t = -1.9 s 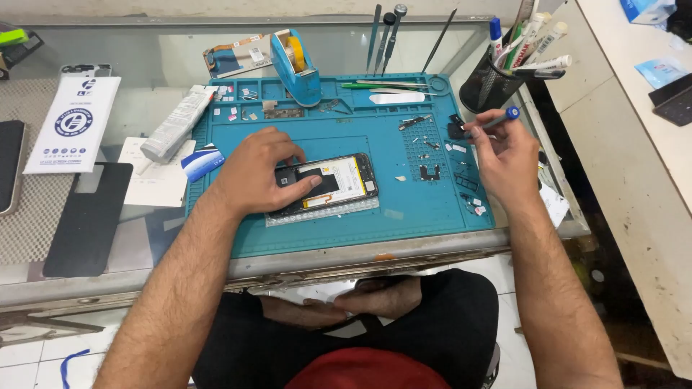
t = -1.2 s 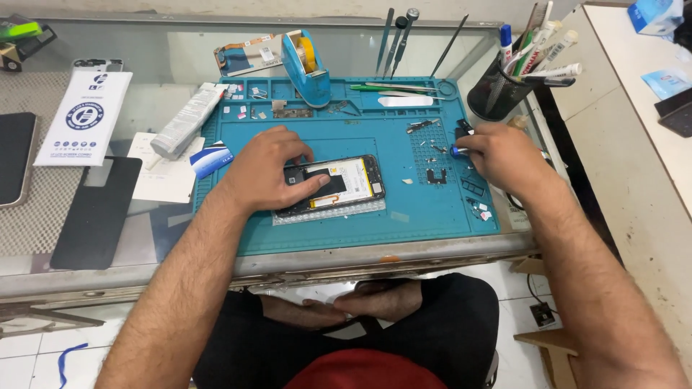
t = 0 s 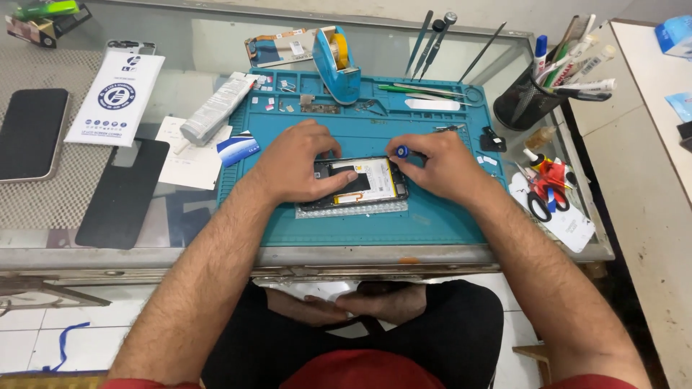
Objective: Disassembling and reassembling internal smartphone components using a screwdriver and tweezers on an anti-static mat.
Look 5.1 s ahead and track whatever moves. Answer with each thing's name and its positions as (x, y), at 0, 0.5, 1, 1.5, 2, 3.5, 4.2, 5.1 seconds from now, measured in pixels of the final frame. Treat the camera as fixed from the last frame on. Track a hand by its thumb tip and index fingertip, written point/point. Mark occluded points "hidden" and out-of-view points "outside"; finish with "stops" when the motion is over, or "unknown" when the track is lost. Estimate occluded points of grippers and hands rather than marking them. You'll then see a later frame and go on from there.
blue-capped precision screwdriver: (417, 156) (408, 167) (404, 168) (405, 173) (416, 159) (487, 107) (447, 123) (442, 129)
opened smartphone with exposed battery: (354, 183) (354, 182) (353, 182) (353, 182) (353, 182) (375, 176) (383, 173) (381, 172)
left hand: (353, 176)/(339, 160) (353, 176)/(338, 161) (354, 177)/(338, 160) (354, 176)/(338, 161) (354, 176)/(338, 161) (364, 212)/(375, 153) (373, 205)/(375, 150) (375, 204)/(375, 151)
right hand: (397, 158)/(385, 147) (404, 166)/(383, 152) (400, 166)/(380, 152) (401, 169)/(383, 153) (407, 165)/(391, 139) (462, 116)/(531, 78) (433, 139)/(462, 92) (431, 138)/(450, 99)

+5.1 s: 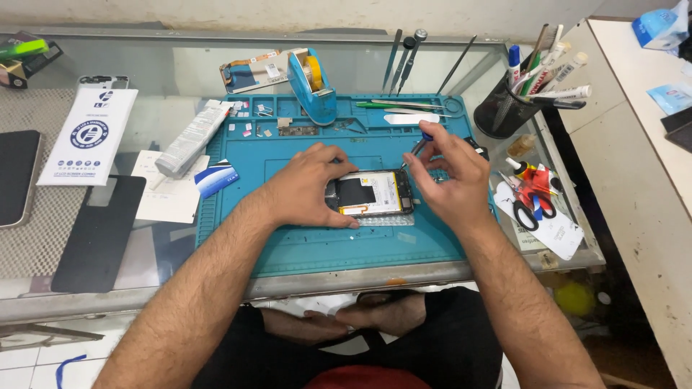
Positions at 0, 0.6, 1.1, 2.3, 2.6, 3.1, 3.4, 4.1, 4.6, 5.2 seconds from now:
blue-capped precision screwdriver: (418, 148) (416, 149) (412, 151) (522, 142) (523, 147) (523, 149) (515, 148) (512, 148) (507, 148) (522, 139)
left hand: (357, 227)/(355, 171) (356, 226)/(355, 171) (358, 230)/(356, 172) (353, 221)/(352, 168) (353, 220)/(353, 168) (355, 216)/(353, 167) (356, 213)/(354, 167) (357, 210)/(354, 166) stops
right hand: (410, 157)/(424, 119) (410, 157)/(422, 120) (411, 157)/(417, 118) (498, 162)/(558, 108) (497, 167)/(550, 120) (501, 169)/(547, 120) (492, 169)/(538, 121) (490, 170)/(534, 121) (487, 170)/(530, 122) (497, 155)/(511, 130)

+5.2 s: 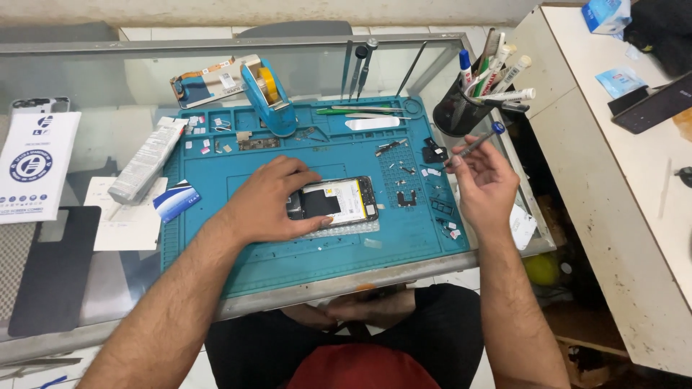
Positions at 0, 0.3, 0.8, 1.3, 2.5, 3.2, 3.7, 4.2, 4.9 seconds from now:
blue-capped precision screwdriver: (476, 144) (476, 146) (441, 182) (440, 176) (419, 216) (434, 203) (429, 204) (434, 172) (427, 167)
right hand: (454, 159)/(465, 135) (466, 156)/(461, 145) (440, 184)/(430, 174) (434, 183)/(425, 175) (409, 220)/(398, 210) (417, 211)/(427, 199) (414, 211)/(420, 201) (416, 183)/(427, 165) (410, 178)/(422, 161)

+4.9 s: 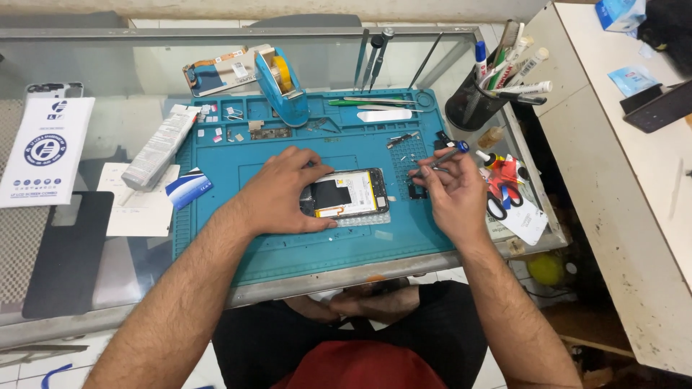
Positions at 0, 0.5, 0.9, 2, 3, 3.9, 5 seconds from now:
blue-capped precision screwdriver: (440, 159) (438, 160) (427, 154) (387, 154) (391, 151) (487, 154) (472, 151)
right hand: (423, 170)/(436, 153) (423, 170)/(433, 156) (409, 168)/(425, 137) (387, 165)/(389, 128) (384, 161)/(393, 125) (465, 169)/(516, 128) (456, 164)/(492, 126)

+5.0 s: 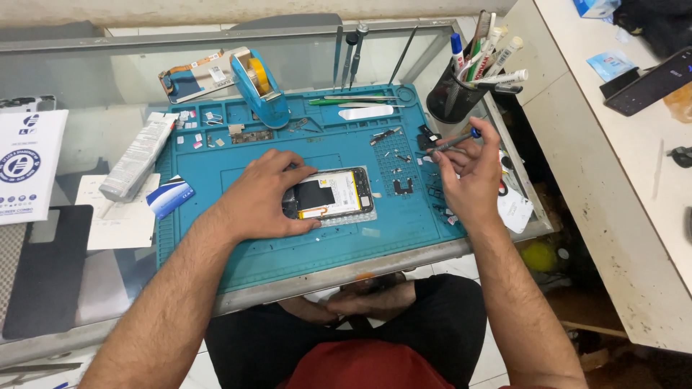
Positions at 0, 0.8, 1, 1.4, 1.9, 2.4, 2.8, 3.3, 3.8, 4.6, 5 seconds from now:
blue-capped precision screwdriver: (453, 144) (451, 141) (449, 144) (463, 150) (455, 156) (485, 164) (487, 163) (489, 168) (468, 141) (460, 139) (458, 140)
right hand: (439, 157)/(471, 117) (437, 156)/(465, 116) (436, 159)/(464, 119) (444, 164)/(483, 123) (443, 170)/(477, 128) (466, 175)/(511, 140) (469, 175)/(515, 142) (472, 177)/(523, 145) (450, 157)/(493, 109) (443, 156)/(482, 110) (440, 158)/(475, 110)

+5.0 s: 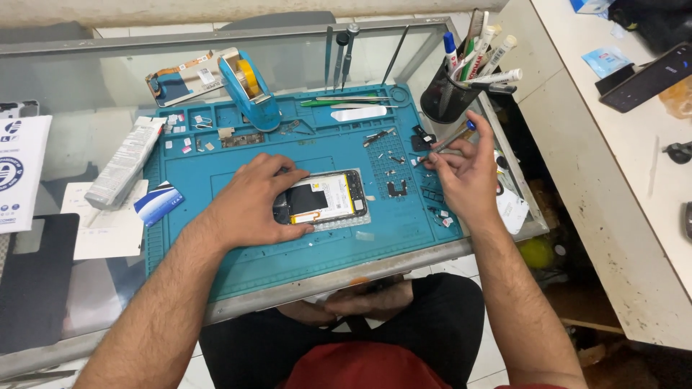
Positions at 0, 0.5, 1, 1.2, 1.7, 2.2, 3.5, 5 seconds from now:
blue-capped precision screwdriver: (451, 140) (460, 139) (329, 114) (277, 101) (291, 107) (295, 113) (312, 116) (316, 115)
metal tweezers: (328, 57) (328, 57) (328, 57) (328, 57) (315, 56) (345, 62) (460, 148) (464, 144)
left hand: (308, 230)/(306, 179) (319, 226)/(309, 168) (348, 114)/(362, 138) (289, 98)/(292, 128) (298, 109)/(293, 134) (306, 114)/(296, 135) (312, 115)/(317, 133) (315, 117)/(320, 131)
right hand: (433, 159)/(468, 111) (440, 158)/(487, 110) (350, 148)/(349, 134) (388, 74)/(391, 76) (320, 83)/(327, 74) (328, 82)/(332, 71) (437, 159)/(431, 152) (440, 156)/(436, 153)

